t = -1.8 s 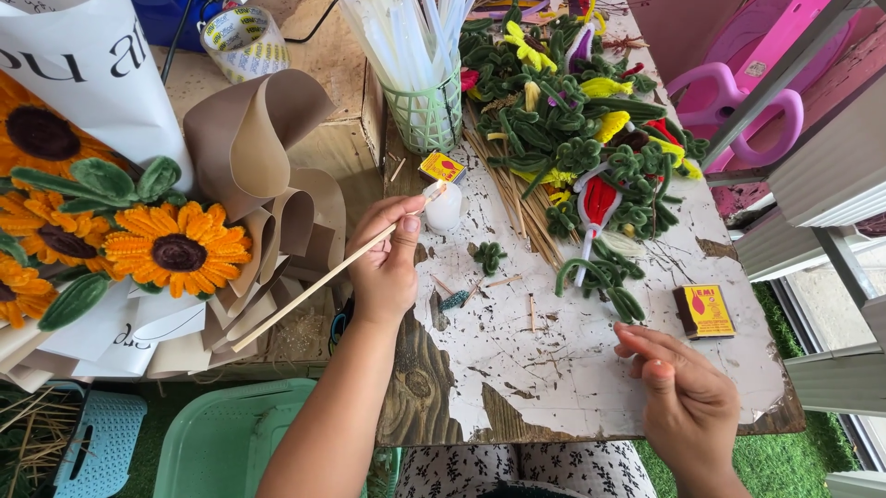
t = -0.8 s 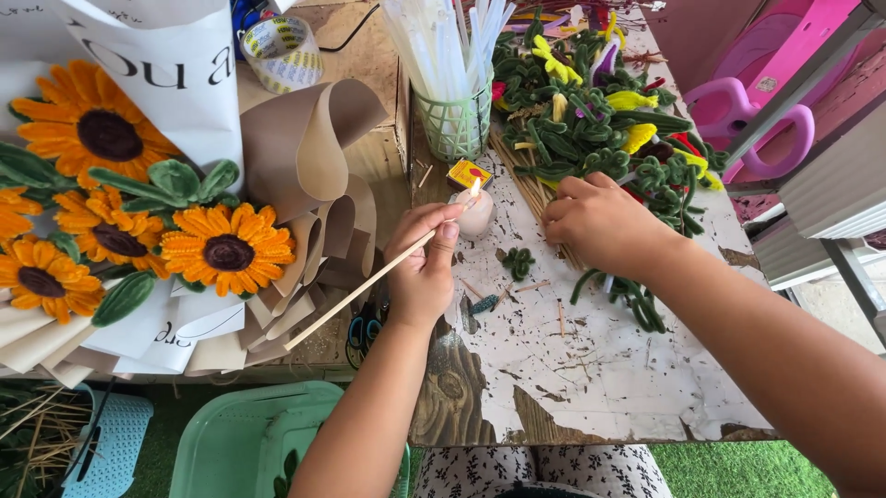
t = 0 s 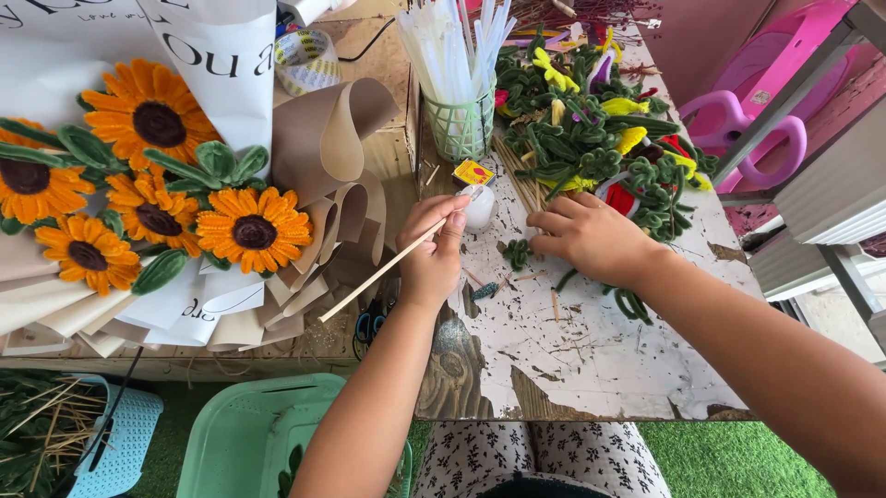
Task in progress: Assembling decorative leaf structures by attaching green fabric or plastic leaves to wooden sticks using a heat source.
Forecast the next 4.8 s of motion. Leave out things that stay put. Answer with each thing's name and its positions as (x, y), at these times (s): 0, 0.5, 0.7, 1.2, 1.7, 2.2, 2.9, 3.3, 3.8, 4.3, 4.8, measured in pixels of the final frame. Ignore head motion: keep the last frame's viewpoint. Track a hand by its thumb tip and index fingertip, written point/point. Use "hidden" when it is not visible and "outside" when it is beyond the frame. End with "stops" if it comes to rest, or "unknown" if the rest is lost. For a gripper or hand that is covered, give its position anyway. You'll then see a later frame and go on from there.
wooden skewer with glue tip: (395, 259) (392, 258) (377, 266) (472, 426) (493, 431) (424, 388) (528, 313) (560, 380) (557, 404) (537, 404) (526, 394)
plain wooden skewer: hidden hidden (718, 465) (612, 417) (616, 432) (618, 431) (665, 417) (652, 439) (655, 455) (648, 445) (644, 447)
green pipe-cleaner leaf cluster: (515, 253) (515, 253) (515, 253) (515, 253) (515, 253) (515, 253) (537, 255) (629, 326) (613, 341) (601, 351) (595, 341)
left hand: (460, 210)/(466, 198) (450, 209)/(459, 196) (445, 216)/(453, 200) (554, 374)/(562, 361) (564, 374)/(573, 365) (534, 358)/(545, 354) (503, 270)/(523, 277) (607, 337)/(576, 357) (606, 358)/(584, 371) (576, 355)/(553, 385) (580, 357)/(547, 353)
right hand: (544, 237)/(538, 243) (871, 314)/(881, 332) (823, 357)/(825, 375) (599, 373)/(587, 356) (596, 379)/(583, 360) (606, 387)/(596, 371) (656, 368)/(643, 344) (633, 378)/(618, 355) (632, 382)/(625, 368) (609, 380)/(617, 376) (615, 378)/(616, 368)

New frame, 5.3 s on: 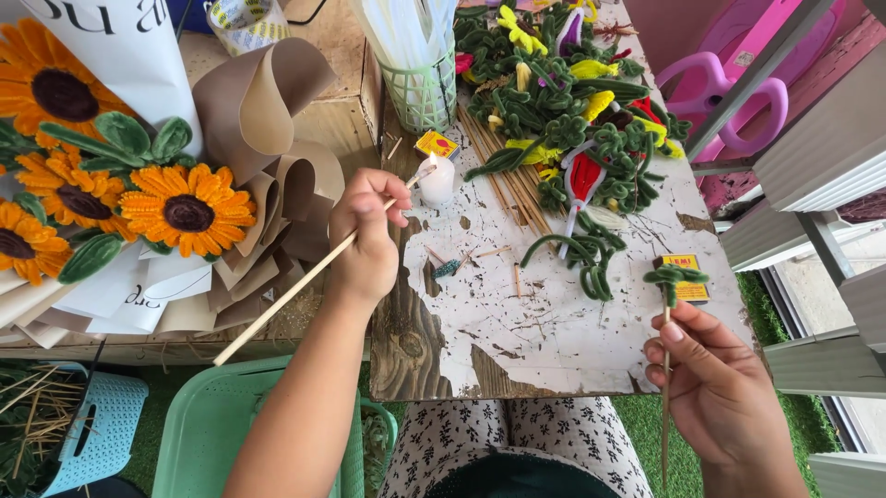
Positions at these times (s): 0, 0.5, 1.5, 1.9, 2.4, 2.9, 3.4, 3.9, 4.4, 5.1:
wooden skewer with glue tip: (325, 263) (342, 231) (509, 394) (502, 394) (455, 348) (549, 227) (559, 310) (555, 368) (512, 398) (533, 412)
plain wooden skewer: (666, 385) (671, 377) (643, 361) (641, 367) (671, 363) (706, 356) (668, 348) (666, 379) (649, 375) (632, 377)
green pipe-cleaner leaf cluster: (674, 278) (672, 267) (637, 248) (632, 253) (665, 254) (724, 241) (677, 223) (712, 242) (672, 270) (634, 265)
green pipe-cleaner leaf cluster: hidden hidden hidden hidden hidden hidden (647, 272) (641, 316) (608, 359) (593, 360)
left hand: (369, 195)/(405, 200) (405, 164)/(419, 178) (591, 354)/(602, 344) (598, 355)/(605, 345) (562, 311)/(572, 307) (535, 192)/(547, 191) (622, 269)/(594, 281) (609, 315)/(582, 352) (604, 368)/(548, 358) (581, 385)/(550, 406)
right hand: (670, 336)/(672, 315) (672, 333)/(670, 313) (649, 337)/(634, 320) (644, 347)/(632, 325) (677, 353)/(677, 328) (715, 342)/(714, 316) (670, 321)/(664, 296) (659, 351)/(647, 318) (611, 375)/(613, 365) (604, 369)/(597, 353)

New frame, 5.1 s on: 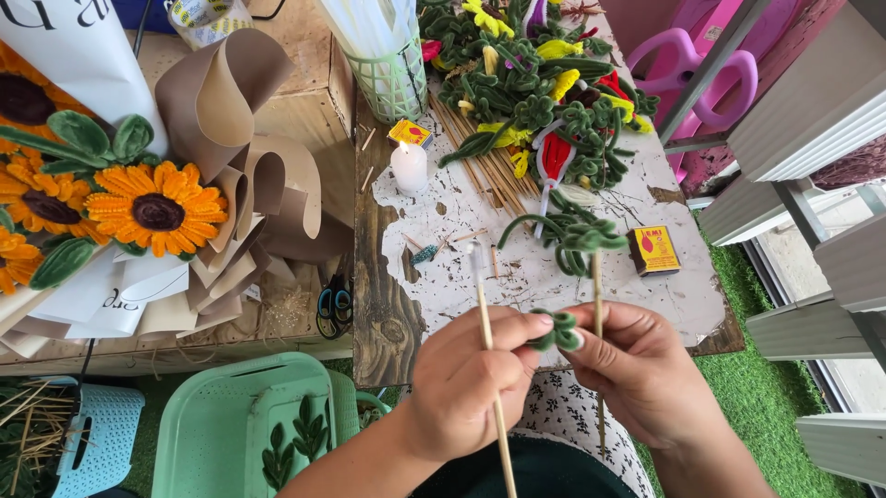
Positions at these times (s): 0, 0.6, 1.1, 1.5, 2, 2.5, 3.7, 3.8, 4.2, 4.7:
wooden skewer with glue tip: (493, 380) (490, 355) (495, 345) (477, 360) (364, 336) (312, 252) (331, 241) (331, 241) (406, 344) (503, 373)
plain wooden skewer: (599, 346) (584, 362) (588, 360) (590, 340) (592, 319) (594, 301) (610, 322) (610, 322) (609, 320) (605, 313)
green pipe-cleaner leaf cluster: (592, 237) (553, 240) (555, 242) (569, 241) (583, 232) (576, 235) (578, 223) (579, 223) (588, 218) (578, 218)
green pipe-cleaner leaf cluster: (556, 331) (561, 296) (567, 288) (574, 285) (578, 266) (572, 260) (608, 245) (608, 242) (588, 236) (604, 235)
left hand: (537, 351)/(509, 374) (531, 298)/(514, 334) (550, 294)/(525, 319) (512, 320)/(495, 354) (405, 275)/(387, 285) (364, 184)/(376, 182) (383, 182)/(391, 167) (383, 183)/(390, 165) (494, 273)/(504, 264) (568, 312)/(584, 292)
right hand: (572, 340)/(565, 326) (581, 324)/(585, 352) (570, 308)/(542, 328) (577, 299)/(552, 323) (582, 287)/(568, 303) (587, 303)/(592, 295) (605, 312)/(600, 284) (606, 310)/(601, 280) (611, 299)/(607, 294) (603, 309)/(604, 296)

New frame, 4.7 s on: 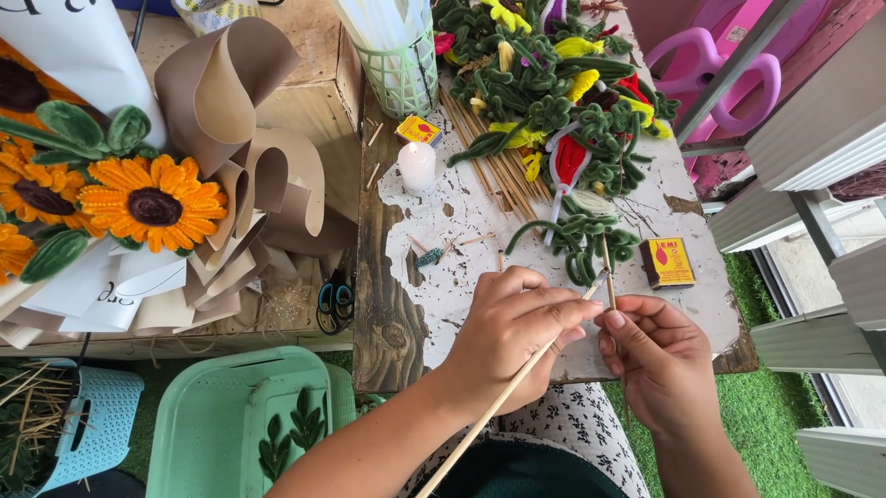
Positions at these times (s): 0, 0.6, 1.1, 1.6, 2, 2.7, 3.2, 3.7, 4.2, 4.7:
wooden skewer with glue tip: (509, 387) (487, 360) (538, 190) (549, 156) (525, 337) (491, 391) (511, 395) (485, 370) (510, 358) (519, 370)
plain wooden skewer: (616, 325) (622, 322) (644, 316) (639, 330) (628, 316) (611, 319) (633, 329) (587, 342) (590, 348) (594, 354)
green pipe-cleaner leaf cluster: (592, 225) (600, 227) (642, 223) (637, 226) (614, 209) (636, 206) (693, 224) (560, 226) (565, 226) (577, 230)
green pipe-cleaner leaf cluster: (619, 245) (614, 245) (637, 244) (640, 245) (640, 232) (650, 239) (706, 266) (584, 242) (588, 246) (592, 254)
green pipe-cleaner leaf cluster: hidden hidden hidden hidden (609, 270) (555, 312) (555, 309) (573, 296) (586, 285) (592, 293)
left hand: (580, 326)/(598, 307) (579, 326)/(593, 314) (547, 151)/(557, 146) (547, 101)/(550, 111) (577, 274)/(554, 300) (543, 332)/(500, 360) (538, 331)/(512, 362) (535, 309)/(497, 335) (565, 303)/(527, 329) (562, 336)/(545, 344)
right hand: (614, 322)/(616, 307) (626, 325)/(622, 307) (647, 321)/(645, 308) (641, 324)/(644, 307) (631, 316)/(632, 295) (577, 327)/(628, 294) (573, 329)/(646, 295) (584, 335)/(584, 314) (580, 323)/(551, 317) (579, 304)/(566, 338)

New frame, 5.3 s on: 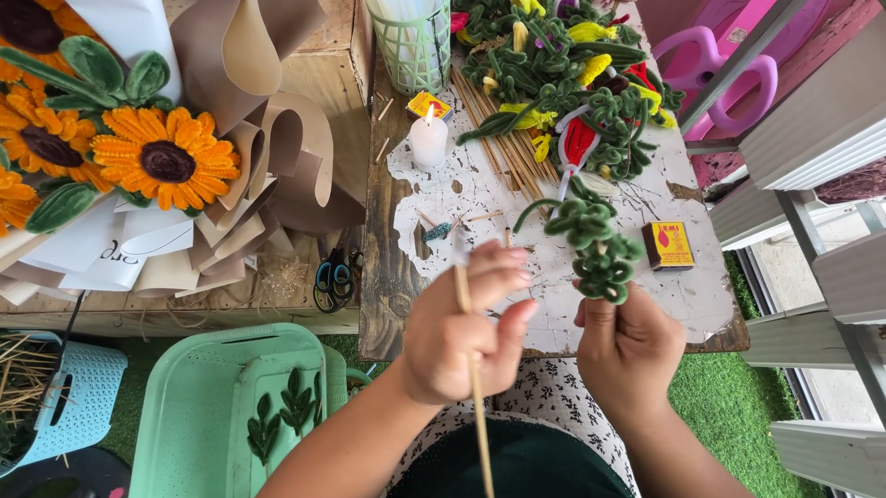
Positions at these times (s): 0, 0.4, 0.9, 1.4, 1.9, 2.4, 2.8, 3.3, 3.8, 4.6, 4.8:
wooden skewer with glue tip: (475, 373) (359, 311) (330, 200) (335, 196) (323, 245) (476, 362) (440, 310) (547, 218) (556, 128) (570, 312) (529, 321)
plain wooden skewer: (612, 306) (621, 293) (601, 291) (600, 287) (604, 275) (590, 280) (595, 282) (723, 264) (732, 266) (637, 246) (628, 251)
green pipe-cleaner leaf cluster: (581, 221) (582, 206) (582, 193) (585, 200) (584, 200) (575, 190) (583, 187) (787, 157) (786, 162) (642, 135) (641, 143)
green pipe-cleaner leaf cluster: (609, 252) (594, 237) (593, 216) (596, 214) (593, 215) (591, 213) (597, 210) (745, 182) (745, 185) (625, 160) (624, 165)
green pipe-cleaner leaf cluster: (602, 278) (593, 257) (582, 240) (586, 237) (586, 240) (589, 238) (590, 235) (743, 204) (750, 207) (656, 191) (652, 201)
green pipe-cleaner leaf cluster: hidden hidden hidden hidden hidden hidden hidden hidden hidden (626, 227) (608, 243)
left hand: (524, 305)/(495, 330) (389, 227)/(367, 228) (377, 132)/(414, 136) (380, 128)/(420, 132) (430, 172)/(447, 167) (560, 291)/(581, 275) (559, 289)/(573, 280) (548, 143)/(569, 128) (546, 86)/(554, 98) (602, 239)/(577, 277) (576, 258)/(536, 281)
right hand: (601, 285)/(578, 299) (607, 295)/(605, 274) (599, 291)/(572, 274) (599, 282)/(574, 268) (601, 283)/(584, 273) (580, 296)/(572, 285) (584, 302)/(576, 287) (706, 279)/(694, 264) (719, 277)/(704, 263) (627, 258)/(625, 229) (623, 269)/(610, 249)

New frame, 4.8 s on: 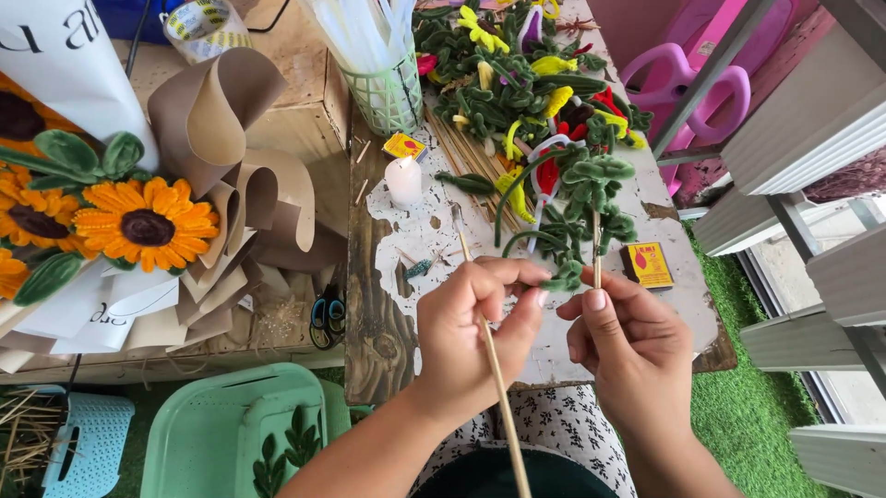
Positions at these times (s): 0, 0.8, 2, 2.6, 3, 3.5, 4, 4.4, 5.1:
wooden skewer with glue tip: (493, 360) (468, 402) (496, 410) (524, 406) (507, 405) (496, 379) (476, 389) (498, 379) (510, 397)
plain wooden skewer: (597, 277) (591, 310) (573, 329) (569, 333) (569, 330) (571, 336) (580, 348) (584, 331) (571, 329)
green pipe-cleaner leaf cluster: (598, 172) (592, 187) (555, 211) (540, 209) (557, 200) (531, 229) (528, 246) (565, 217) (559, 214)
green pipe-cleaner leaf cluster: (584, 194) (571, 222) (541, 244) (536, 241) (541, 234) (551, 249) (559, 251) (554, 245) (543, 244)
green pipe-cleaner leaf cluster: (615, 227) (609, 247) (581, 263) (572, 263) (573, 255) (571, 275) (570, 284) (587, 268) (573, 264)
green pipe-cleaner leaf cluster: (563, 278) (544, 327) (549, 311) (555, 306) (558, 302) (555, 313) (565, 334) (576, 317) (569, 311)
left hand: (535, 294)/(497, 319) (531, 347)/(478, 353) (523, 356)/(507, 379) (531, 348)/(527, 366) (536, 339)/(520, 359) (540, 309)/(488, 321) (549, 319)/(482, 320) (541, 299)/(487, 311) (542, 332)/(521, 350)
right hand: (592, 295)/(580, 275) (569, 338)/(568, 313) (555, 352)/(563, 317) (557, 349)/(561, 331) (566, 334)/(542, 315) (562, 344)/(562, 311) (566, 354)/(557, 352) (587, 341)/(567, 336) (572, 347)/(564, 313)

